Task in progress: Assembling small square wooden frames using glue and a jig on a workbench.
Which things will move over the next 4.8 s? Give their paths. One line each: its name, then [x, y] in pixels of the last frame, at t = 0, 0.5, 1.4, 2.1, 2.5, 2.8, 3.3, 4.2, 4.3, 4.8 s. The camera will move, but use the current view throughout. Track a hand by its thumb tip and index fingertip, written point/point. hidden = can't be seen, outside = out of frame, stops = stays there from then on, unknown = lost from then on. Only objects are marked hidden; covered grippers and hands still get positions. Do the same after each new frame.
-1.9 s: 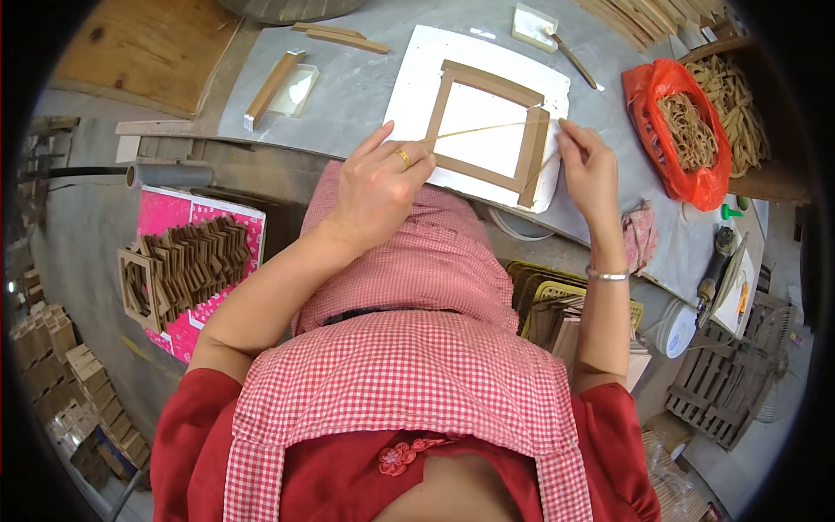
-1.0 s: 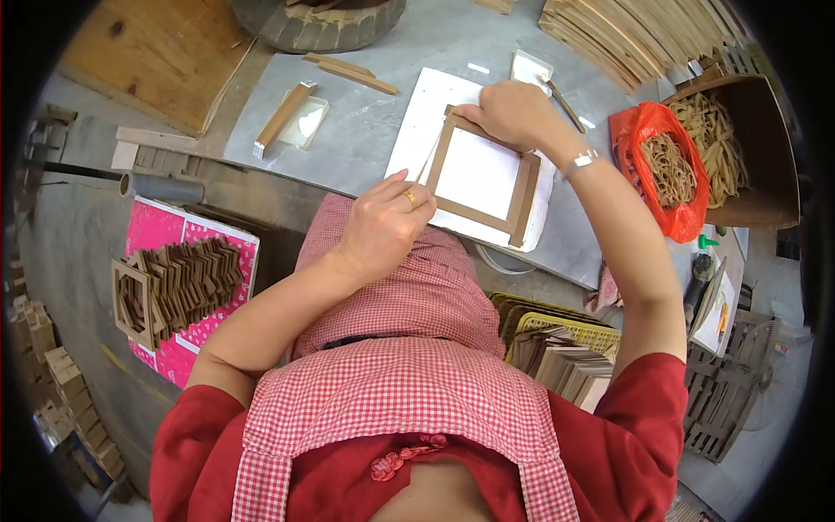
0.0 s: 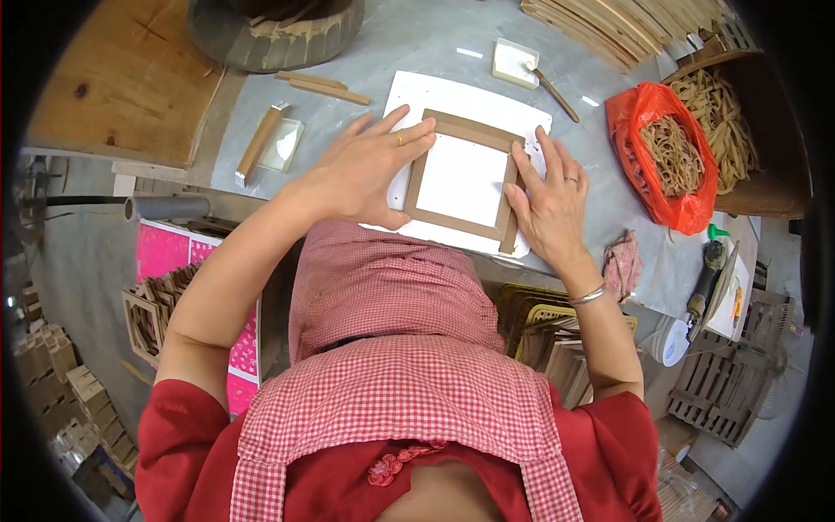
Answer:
square wooden frame: [462, 181] [461, 179] [462, 180] [448, 183] [421, 158] [386, 173] [244, 200] [138, 338] [143, 340] [142, 332]
left hand: [394, 210]/[427, 137] [397, 218]/[424, 137] [406, 214]/[434, 130] [423, 218]/[454, 124] [413, 215]/[387, 104] [313, 175]/[305, 138] [238, 250]/[240, 231] [184, 357]/[180, 344] [183, 358]/[180, 347] [193, 350]/[190, 338]
right hand: [506, 190]/[518, 150] [610, 252]/[622, 237] [506, 221]/[520, 142] [508, 219]/[522, 203] [497, 178]/[489, 193] [483, 163]/[484, 174] [352, 196]/[353, 196] [153, 279]/[164, 277] [151, 275]/[163, 272] [151, 265]/[162, 254]

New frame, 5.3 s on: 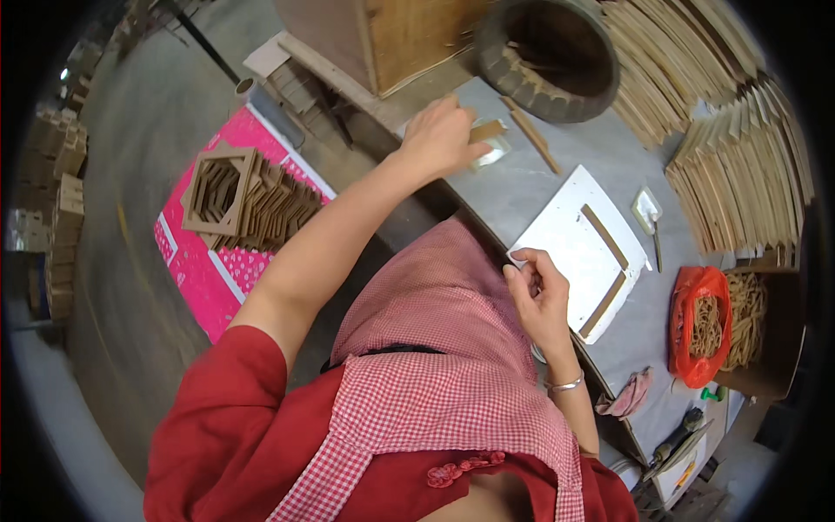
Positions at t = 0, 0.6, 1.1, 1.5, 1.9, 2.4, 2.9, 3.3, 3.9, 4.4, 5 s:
glue-tipped wooden strip: [484, 129] [590, 251] [565, 250] [565, 250] [568, 247] [572, 236] [574, 237] [579, 239] [549, 264] hidden hidden
glue-tipped wooden strip: hidden [597, 262] [595, 290] [598, 302] [598, 302] [598, 302] [598, 302] [598, 302] [619, 289] [625, 286] [632, 281]
mitered wooden strip: [522, 117] [522, 117] [521, 117] [610, 240] [621, 245] [596, 233] [594, 233] [593, 234] [600, 245] stops
left hand: [480, 131]/[470, 103] [590, 258]/[580, 265] [548, 169]/[553, 159] [608, 211]/[617, 205] [578, 251]/[578, 219] [564, 250]/[566, 229] [561, 253]/[560, 240] [568, 255]/[573, 229] [584, 231]/[588, 219] [584, 230]/[588, 218] [574, 227]/[580, 216]
right hand: [508, 268]/[515, 271] [575, 277]/[586, 288] [588, 299]/[592, 307] [626, 260]/[633, 244] [623, 265]/[626, 255] [601, 248]/[605, 239] [599, 247]/[603, 238] [599, 251]/[601, 240] [594, 295]/[605, 289] unknown

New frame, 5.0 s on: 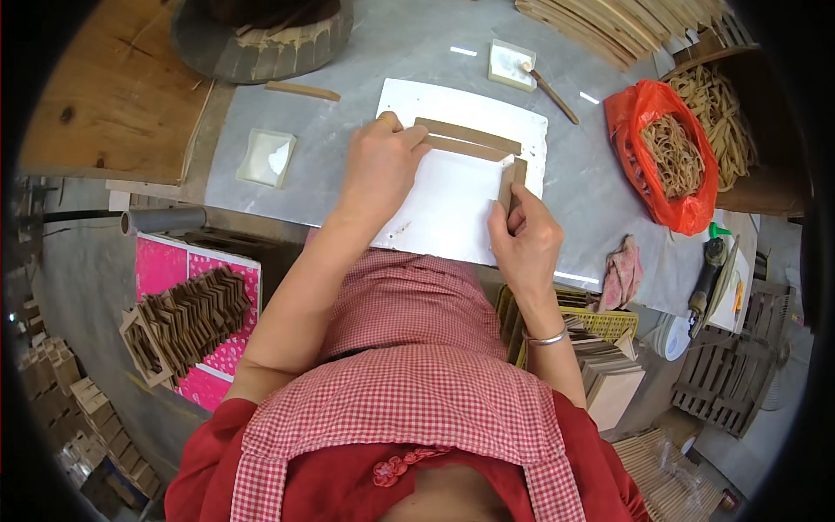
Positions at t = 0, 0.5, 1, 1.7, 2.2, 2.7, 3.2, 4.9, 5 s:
glue-tipped wooden strip: [506, 187] [508, 184] [505, 190] [506, 286] [506, 286] [506, 286] [506, 286] hidden hidden
mitered wooden strip: [303, 90] [303, 90] [303, 90] [303, 90] [303, 90] [350, 76] [439, 264] hidden hidden
left hand: [424, 149]/[423, 133] [433, 152]/[433, 134] [435, 148]/[437, 128] [426, 165]/[412, 139] [417, 155]/[417, 135] [341, 87]/[342, 75] [418, 257]/[436, 194] [393, 234]/[419, 130] [396, 239]/[418, 139]
right hand: [499, 210]/[514, 190] [502, 201]/[516, 183] [497, 203]/[514, 182] [487, 153]/[487, 142] [489, 151]/[487, 144] [480, 165]/[486, 133] [467, 262]/[457, 246] [493, 249]/[521, 155] [487, 254]/[519, 161]

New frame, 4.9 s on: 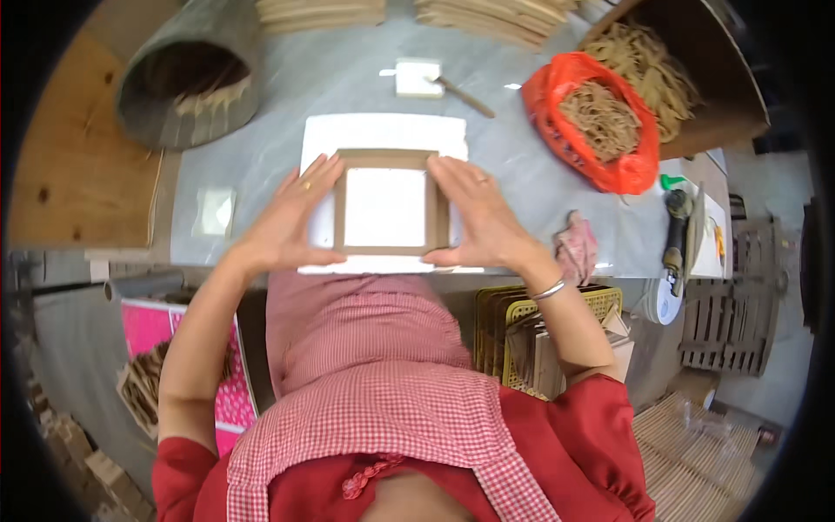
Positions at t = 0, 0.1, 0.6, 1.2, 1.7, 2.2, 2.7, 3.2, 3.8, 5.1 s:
tan rubber band: hidden hidden hidden hidden [358, 234] [355, 228] [403, 240] [387, 186] [380, 189] hidden
left hand: [340, 261]/[344, 162] [344, 266]/[346, 170] [357, 265]/[342, 162] [352, 262]/[332, 164] [346, 262]/[347, 252] [345, 250]/[343, 238] [336, 260]/[347, 245] [339, 262]/[349, 247] [346, 263]/[352, 248] [353, 259]/[359, 178]
right hand: [436, 258]/[442, 163] [431, 264]/[442, 170] [628, 119]/[629, 113] [623, 85]/[623, 87] [381, 261]/[388, 252] [381, 262]/[385, 260] [470, 254]/[473, 243] [462, 152]/[449, 137] [444, 150]/[433, 142] [450, 251]/[444, 170]

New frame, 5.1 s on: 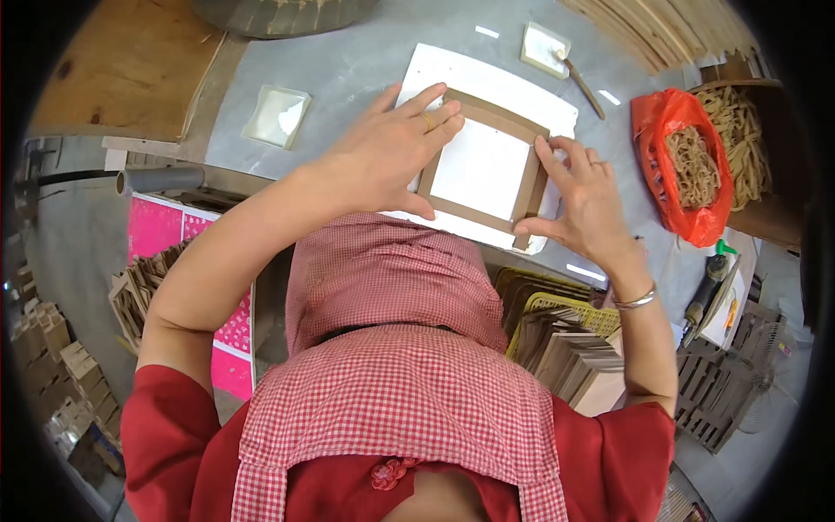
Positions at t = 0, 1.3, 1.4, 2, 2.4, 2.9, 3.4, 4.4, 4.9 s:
square wooden frame: [480, 167] [477, 145] [438, 139] [299, 219] [193, 324] [131, 341] [140, 316] [131, 320] [131, 320]
glue brush: [582, 86] [582, 86] [582, 86] [582, 86] [582, 86] [582, 86] [582, 86] [639, 174] hidden
left hand: [420, 206]/[455, 123] [422, 97]/[412, 82] [354, 109]/[348, 95] [241, 246]/[246, 218] [211, 337]/[206, 317] [169, 366]/[163, 354] [166, 356]/[161, 351] [355, 204]/[364, 179] [373, 216]/[382, 196]
right hand: [525, 231]/[546, 147] [514, 206]/[524, 192] [518, 182]/[511, 190] [405, 130]/[412, 163] [172, 251]/[202, 260] [161, 310]/[182, 307] [158, 290]/[170, 272] [634, 209]/[625, 204] [535, 265]/[541, 263]

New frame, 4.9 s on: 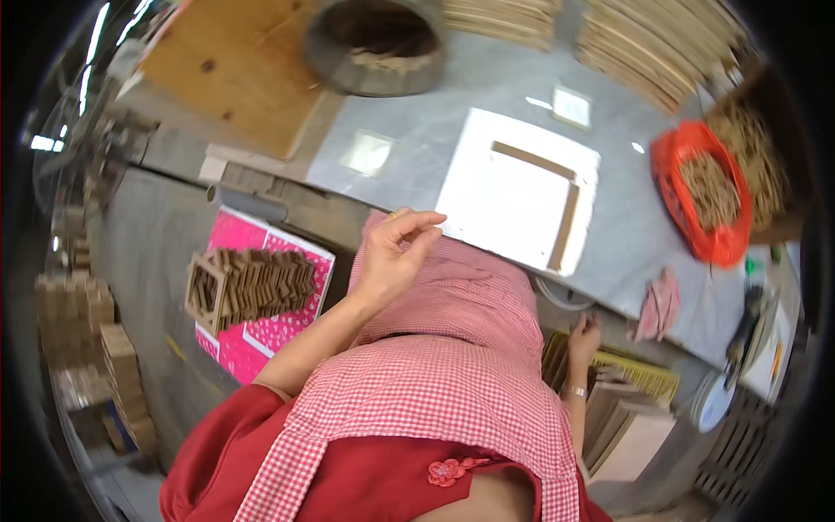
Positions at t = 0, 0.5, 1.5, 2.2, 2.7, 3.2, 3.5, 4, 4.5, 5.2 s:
gray plastic bucket: [374, 43] [374, 43] [531, 95] [746, 319] [746, 439] [758, 406] [775, 394] hidden hidden outside
clear square glue tray: [368, 153] [368, 153] [368, 153] [374, 147] [380, 139] [392, 136] [409, 112] [419, 105] [418, 111] [511, 128]
left hand: [433, 234]/[441, 219] [343, 157]/[353, 146] [360, 237]/[365, 249] [385, 167]/[354, 136] [381, 156]/[359, 124] [393, 157]/[370, 123] [403, 137]/[392, 101] [408, 153]/[402, 114] [406, 153]/[402, 114] [603, 301]/[590, 288]
right hand: [581, 314]/[588, 314] [528, 192]/[543, 157] [660, 110]/[660, 106] [735, 390]/[737, 376] [702, 482]/[700, 476] [709, 457]/[710, 450] [727, 451]/[725, 444] unknown

